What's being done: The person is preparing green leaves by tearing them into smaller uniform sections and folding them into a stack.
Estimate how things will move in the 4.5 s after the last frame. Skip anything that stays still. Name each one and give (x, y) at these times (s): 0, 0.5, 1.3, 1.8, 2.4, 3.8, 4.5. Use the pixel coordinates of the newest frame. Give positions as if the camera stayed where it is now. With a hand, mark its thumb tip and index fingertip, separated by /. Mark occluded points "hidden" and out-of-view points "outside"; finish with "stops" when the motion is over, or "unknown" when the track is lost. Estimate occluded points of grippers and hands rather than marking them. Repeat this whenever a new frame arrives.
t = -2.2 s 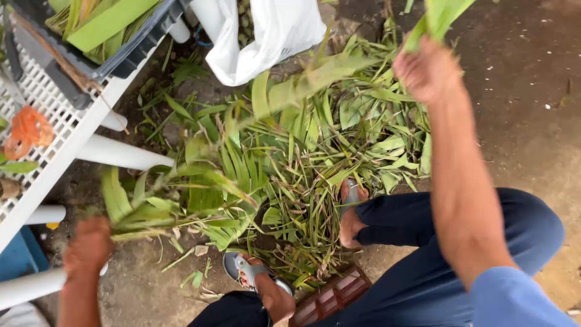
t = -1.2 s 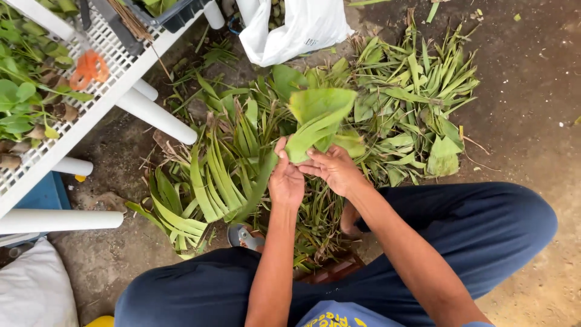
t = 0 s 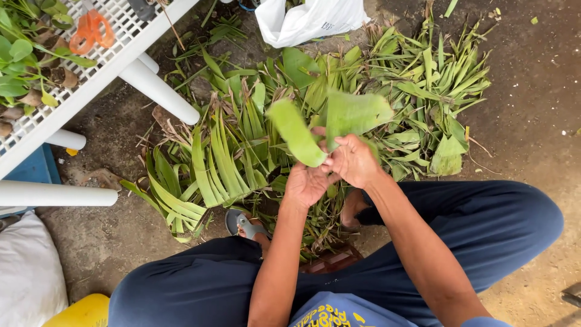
green banana leaf section: (327, 125) (321, 123) (297, 122) (279, 121) (298, 121) (304, 126) (307, 128)
left hand: (301, 146)/(325, 149) (291, 150)/(299, 139) (269, 153)/(272, 151) (250, 151)/(261, 152) (283, 147)/(286, 159) (293, 155)/(283, 166) (299, 154)/(295, 144)
right hand: (333, 132)/(318, 144) (317, 143)/(307, 154) (325, 279)/(328, 283) (344, 152)/(332, 150) (313, 147)/(311, 140) (319, 144)/(323, 138) (320, 148)/(324, 146)

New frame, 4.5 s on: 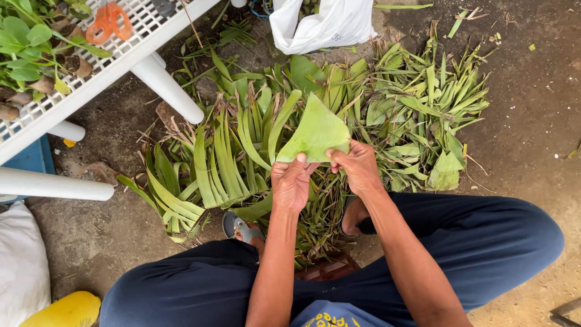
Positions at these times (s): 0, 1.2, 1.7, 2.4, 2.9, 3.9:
green banana leaf section: (314, 134) (314, 135) (315, 134) (315, 128) (338, 130) (333, 123)
left hand: (304, 160)/(300, 149) (300, 160)/(296, 152) (302, 160)/(299, 152) (291, 153)/(302, 156) (306, 158)/(314, 160) (305, 156)/(307, 150)
right hand: (327, 154)/(330, 152) (327, 160)/(327, 152) (326, 156)/(328, 149) (327, 156)/(314, 161) (312, 147)/(328, 130) (314, 137)/(322, 136)

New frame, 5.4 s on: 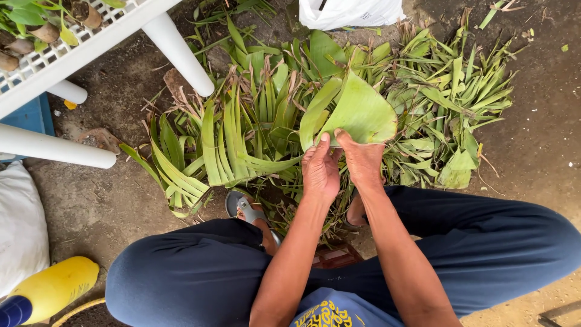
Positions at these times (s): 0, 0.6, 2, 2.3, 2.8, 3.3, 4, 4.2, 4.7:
green banana leaf section: (354, 113) (354, 115) (352, 126) (351, 124) (358, 120) (355, 121) (343, 129) stops
left hand: (328, 135)/(328, 134) (329, 137)/(329, 134) (325, 142)/(331, 131) (321, 137)/(325, 130) (342, 138)/(329, 123) (337, 142)/(321, 126) (333, 145)/(322, 137) (334, 142)/(322, 134) (339, 142)/(326, 131)
right hand: (333, 129)/(346, 112) (333, 130)/(350, 111) (360, 125)/(373, 123) (361, 128)/(370, 121) (351, 132)/(375, 117) (345, 132)/(372, 116) (338, 139)/(360, 127) stops

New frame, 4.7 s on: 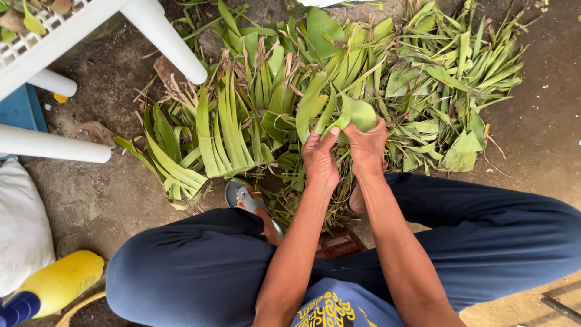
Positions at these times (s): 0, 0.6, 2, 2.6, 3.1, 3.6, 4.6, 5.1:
green banana leaf section: (341, 113) (349, 112) (340, 117) (342, 119) (343, 116) (341, 116) (323, 105) (339, 112)
left hand: (338, 129)/(325, 117) (341, 131)/(331, 115) (331, 134)/(324, 122) (333, 138)/(322, 128) (340, 130)/(324, 117) (341, 133)/(325, 121) (326, 125)/(309, 114) (343, 134)/(327, 120)
right hand: (341, 127)/(364, 114) (359, 119)/(383, 108) (387, 117)/(394, 98) (363, 114)/(381, 96) (348, 134)/(366, 109) (351, 134)/(368, 109) (395, 135)/(404, 124) (373, 121)/(381, 118)

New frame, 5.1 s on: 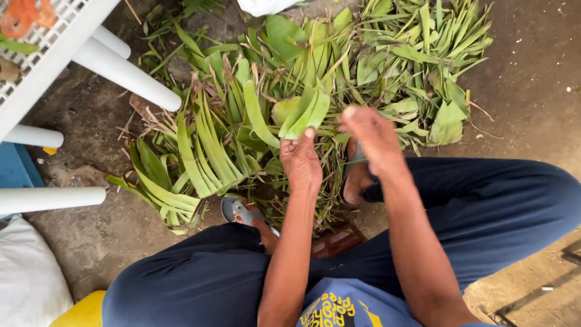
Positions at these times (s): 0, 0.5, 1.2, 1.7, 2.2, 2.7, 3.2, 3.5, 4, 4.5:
green banana leaf section: (305, 111) (310, 108) (304, 108) (310, 109) (313, 107) (314, 107) (318, 107) (318, 108) (332, 104) (343, 104)
left hand: (313, 131)/(295, 122) (287, 128)/(297, 122) (278, 132)/(303, 135) (292, 130)/(302, 123) (304, 131)/(314, 138) (285, 130)/(305, 144) (299, 132)/(315, 143) (298, 132)/(313, 146) (303, 130)/(317, 141) (299, 133)/(325, 132)
right hand: (334, 114)/(345, 109) (331, 107)/(332, 104) (320, 128)/(321, 122) (333, 118)/(330, 120) (330, 116)/(327, 122) (332, 107)/(332, 105) (335, 110)/(328, 115) (337, 111)/(333, 108) (330, 111)/(326, 112) (325, 111)/(324, 107)

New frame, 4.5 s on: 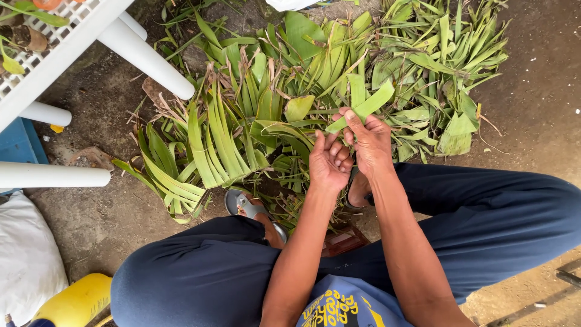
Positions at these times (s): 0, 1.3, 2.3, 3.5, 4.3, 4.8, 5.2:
left hand: (314, 131)/(339, 132) (333, 130)/(343, 131) (341, 134)/(353, 133) (329, 134)/(325, 137) (337, 133)/(326, 118) stops
right hand: (345, 111)/(343, 107) (352, 118)/(351, 111) (375, 114)/(363, 125) (358, 117)/(365, 125) (356, 122)/(363, 129) (355, 122)/(362, 126) (355, 123)/(360, 124)

